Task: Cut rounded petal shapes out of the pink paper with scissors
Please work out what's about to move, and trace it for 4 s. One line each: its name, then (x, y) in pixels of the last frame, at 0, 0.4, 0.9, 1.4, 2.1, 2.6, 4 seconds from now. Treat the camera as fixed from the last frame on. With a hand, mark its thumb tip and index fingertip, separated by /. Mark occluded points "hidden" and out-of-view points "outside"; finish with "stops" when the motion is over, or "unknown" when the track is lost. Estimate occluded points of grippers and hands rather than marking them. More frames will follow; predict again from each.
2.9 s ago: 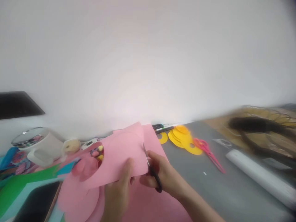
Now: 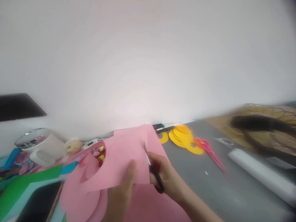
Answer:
left hand: (122, 163)/(119, 155) (126, 161)/(124, 158) (135, 161)/(133, 165) (133, 160)/(121, 148) (135, 162)/(127, 157) (133, 163)/(128, 164) (128, 166)/(123, 157)
right hand: (144, 177)/(147, 173) (150, 179)/(149, 174) (151, 178)/(148, 175) (142, 175)/(147, 171) (147, 178)/(148, 173) (147, 177)/(149, 175) (143, 178)/(149, 174)

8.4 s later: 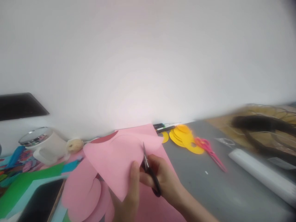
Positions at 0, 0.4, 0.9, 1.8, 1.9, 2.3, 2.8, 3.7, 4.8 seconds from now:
left hand: (134, 164)/(120, 158) (132, 164)/(120, 160) (134, 164)/(126, 163) (133, 163)/(120, 157) (133, 163)/(121, 159) unknown
right hand: (130, 178)/(148, 173) (129, 179)/(146, 174) (129, 183)/(148, 175) (130, 179)/(149, 175) (130, 180)/(148, 175) (133, 179)/(145, 175) (135, 178)/(142, 174) (137, 184)/(142, 180) (128, 182)/(151, 179)

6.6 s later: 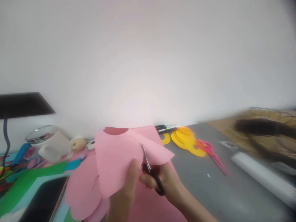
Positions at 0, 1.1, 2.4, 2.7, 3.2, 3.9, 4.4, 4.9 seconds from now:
pink paper sheet with cutouts: (127, 150) (124, 149) (128, 147) (132, 146) stops
left hand: (138, 160)/(137, 171) (130, 155)/(128, 160) (131, 157)/(129, 157) (134, 156)/(126, 152) (134, 156)/(129, 157) (122, 156)/(122, 149) (123, 157)/(122, 150) (130, 159)/(126, 157)
right hand: (143, 179)/(146, 174) (133, 187)/(136, 170) (137, 190)/(136, 175) (139, 182)/(142, 180) (142, 182)/(144, 176) (139, 184)/(146, 178) stops

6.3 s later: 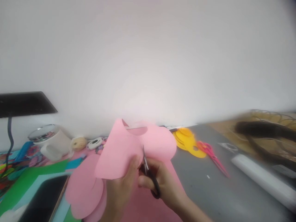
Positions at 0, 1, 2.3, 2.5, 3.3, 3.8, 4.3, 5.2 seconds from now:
left hand: (136, 155)/(126, 153) (135, 156)/(125, 152) (135, 156)/(123, 149) (135, 157)/(122, 148) (135, 157)/(124, 147) (136, 155)/(128, 152) (135, 155)/(124, 156) (133, 154)/(131, 158)
right hand: (136, 183)/(143, 177) (139, 183)/(145, 177) (138, 183)/(144, 176) (138, 180)/(146, 174) (137, 180)/(145, 178) (138, 179)/(142, 175) (136, 177)/(142, 171) (137, 176)/(143, 170)

